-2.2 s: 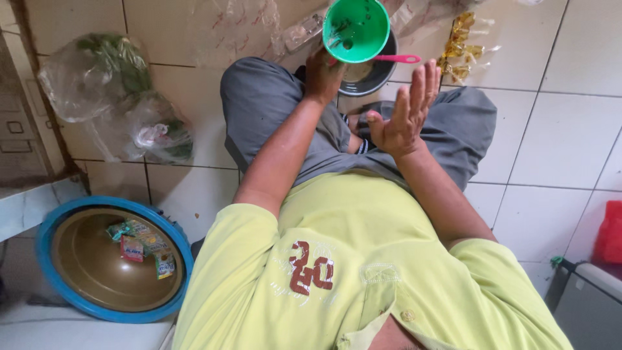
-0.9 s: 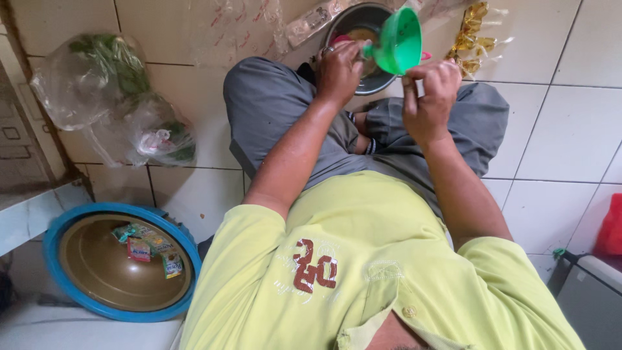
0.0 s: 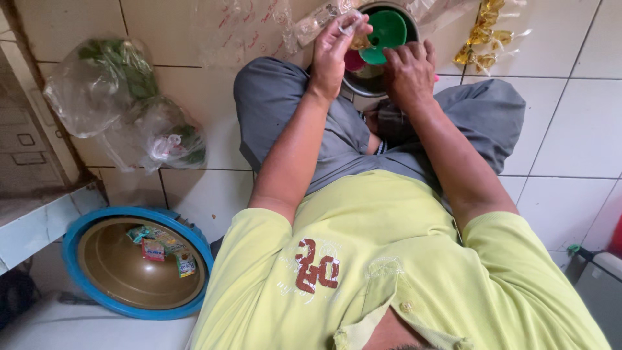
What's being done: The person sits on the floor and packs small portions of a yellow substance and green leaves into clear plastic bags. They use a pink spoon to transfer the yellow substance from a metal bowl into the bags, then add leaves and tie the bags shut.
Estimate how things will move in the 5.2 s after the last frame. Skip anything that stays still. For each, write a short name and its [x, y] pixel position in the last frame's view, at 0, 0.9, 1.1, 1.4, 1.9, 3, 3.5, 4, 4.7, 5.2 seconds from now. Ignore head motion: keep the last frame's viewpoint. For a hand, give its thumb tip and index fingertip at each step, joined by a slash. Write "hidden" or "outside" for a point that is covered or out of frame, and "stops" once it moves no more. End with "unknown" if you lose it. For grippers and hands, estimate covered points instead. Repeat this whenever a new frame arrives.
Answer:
small clear bag of yellow liquid: [355, 31] [400, 99] [395, 98] [393, 98] [388, 82] [396, 77] [402, 89] outside outside [484, 15]
left hand: [352, 29]/[362, 17] [394, 92]/[393, 89] [390, 93]/[391, 86] [389, 96]/[395, 88] [386, 87]/[387, 82] [392, 79]/[394, 72] [408, 87]/[417, 80] outside outside [472, 45]/outside
right hand: [388, 68]/[387, 53] [413, 93]/[421, 93] [402, 103]/[408, 99] [404, 98]/[409, 96] [453, 80]/[457, 79] [441, 67]/[442, 66] [414, 79]/[417, 73] outside outside [495, 23]/[477, 13]

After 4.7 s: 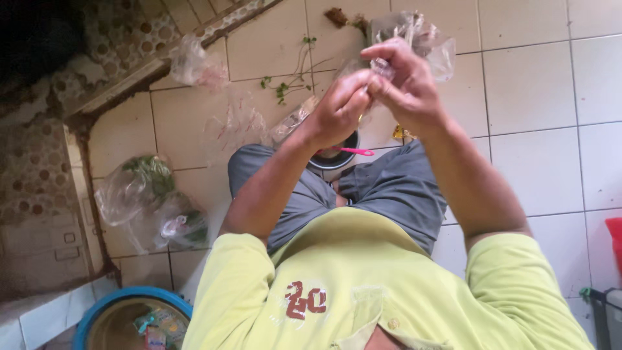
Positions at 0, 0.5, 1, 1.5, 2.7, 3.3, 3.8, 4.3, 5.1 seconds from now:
small clear bag of yellow liquid: [374, 83] [362, 111] [373, 119] [373, 133] [370, 130] [369, 127] [369, 136] [361, 124] [343, 142]
left hand: [366, 92]/[376, 96] [363, 127]/[374, 102] [369, 125]/[379, 117] [367, 136]/[379, 135] [367, 139]/[374, 139] [361, 116]/[372, 116] [364, 128]/[373, 123] [359, 120]/[360, 108] [337, 135]/[344, 127]
right hand: [374, 77]/[369, 57] [368, 114]/[356, 111] [381, 106]/[371, 113] [389, 119]/[384, 127] [385, 113]/[379, 121] [358, 134]/[360, 137] [374, 129]/[366, 126] [363, 119]/[354, 111] [341, 156]/[350, 136]

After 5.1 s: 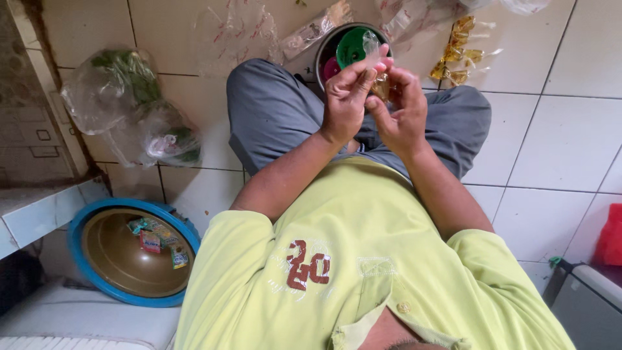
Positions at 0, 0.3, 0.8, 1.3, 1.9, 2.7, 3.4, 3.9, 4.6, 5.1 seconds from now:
small clear bag of yellow liquid: [379, 82] [372, 87] [361, 118] [370, 93] [360, 57] [363, 133] [369, 85] [366, 85] [357, 98] [357, 107]
left hand: [372, 71]/[384, 60] [367, 78]/[378, 77] [355, 118]/[356, 121] [380, 89]/[382, 77] [333, 59]/[346, 52] [349, 128]/[353, 122] [360, 79]/[355, 75] [360, 92]/[362, 84] [357, 99]/[353, 99] [357, 106]/[358, 103]
right hand: [372, 101]/[389, 75] [390, 80]/[391, 60] [374, 127]/[373, 103] [395, 84]/[410, 84] [358, 81]/[368, 66] [362, 106]/[360, 103] [375, 75]/[379, 73] [368, 71]/[371, 72] [359, 89]/[358, 93] [356, 90]/[358, 90]

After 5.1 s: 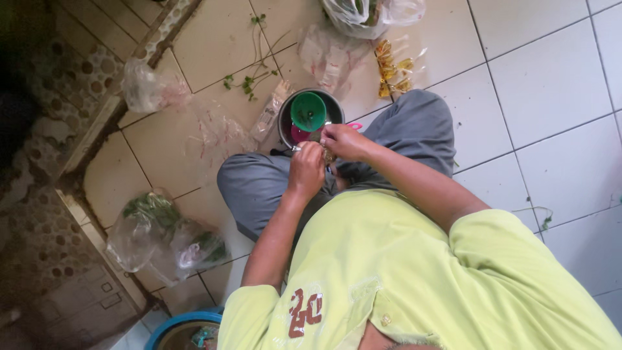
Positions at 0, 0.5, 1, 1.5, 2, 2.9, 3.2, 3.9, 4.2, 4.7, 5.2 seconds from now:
small clear bag of yellow liquid: [328, 154] [324, 145] [321, 146] [309, 124] [320, 120] [315, 124] [316, 124] [330, 137] [325, 133] stops
left hand: [323, 154]/[323, 151] [320, 156]/[320, 149] [317, 146]/[316, 147] [311, 127]/[316, 126] [323, 125]/[327, 124] [320, 129]/[323, 126] [320, 131]/[326, 126] [329, 135]/[327, 131] [324, 133]/[323, 128] stops
right hand: [322, 140]/[324, 139] [321, 143]/[323, 149] [320, 142]/[322, 141] [318, 132]/[320, 132] [327, 127]/[329, 123] [323, 133]/[324, 131] [326, 135]/[324, 132] [332, 136]/[334, 131] [327, 132]/[329, 130] stops

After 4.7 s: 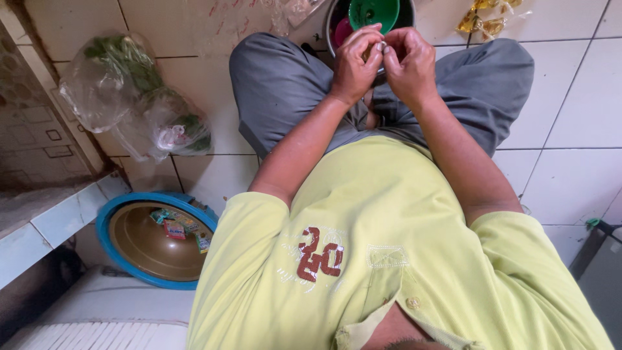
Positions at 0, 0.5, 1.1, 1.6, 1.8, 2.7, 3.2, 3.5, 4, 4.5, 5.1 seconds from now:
small clear bag of yellow liquid: [381, 48] [378, 48] [374, 58] [376, 57] [370, 54] [398, 58] [377, 96] [396, 98] [414, 96] [416, 85] [406, 83]
left hand: [379, 45]/[379, 39] [379, 46]/[378, 42] [377, 40]/[382, 43] [384, 36]/[392, 33] [379, 33]/[380, 36] [401, 57]/[395, 55] [389, 105]/[392, 98] [404, 107]/[402, 101] [409, 89]/[417, 88] [423, 86]/[428, 80] [402, 94]/[399, 89]
right hand: [385, 44]/[388, 39] [383, 45]/[389, 38] [385, 46]/[387, 39] [384, 49]/[389, 46] [375, 51]/[383, 47] [401, 52]/[404, 57] [396, 90]/[398, 91] [413, 97]/[417, 93] [429, 94]/[434, 89] [432, 75]/[435, 76] [420, 95]/[418, 69]

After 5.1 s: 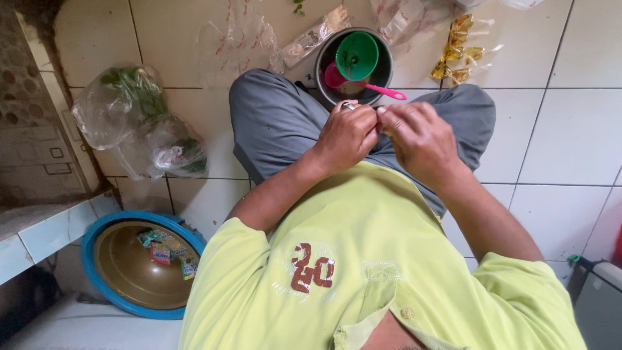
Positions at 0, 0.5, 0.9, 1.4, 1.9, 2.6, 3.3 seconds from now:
small clear bag of yellow liquid: [381, 119] [380, 157] [392, 151] [381, 129] [385, 174] [400, 136] [437, 97]
left hand: [378, 128]/[377, 124] [370, 153]/[372, 148] [384, 150]/[385, 145] [382, 137]/[383, 131] [372, 164]/[380, 163] [395, 135]/[397, 123] [309, 85]/[306, 73]
right hand: [393, 128]/[389, 106] [380, 157]/[378, 165] [397, 157]/[394, 161] [395, 142]/[385, 121] [381, 175]/[380, 182] [407, 137]/[398, 141] [450, 80]/[443, 78]

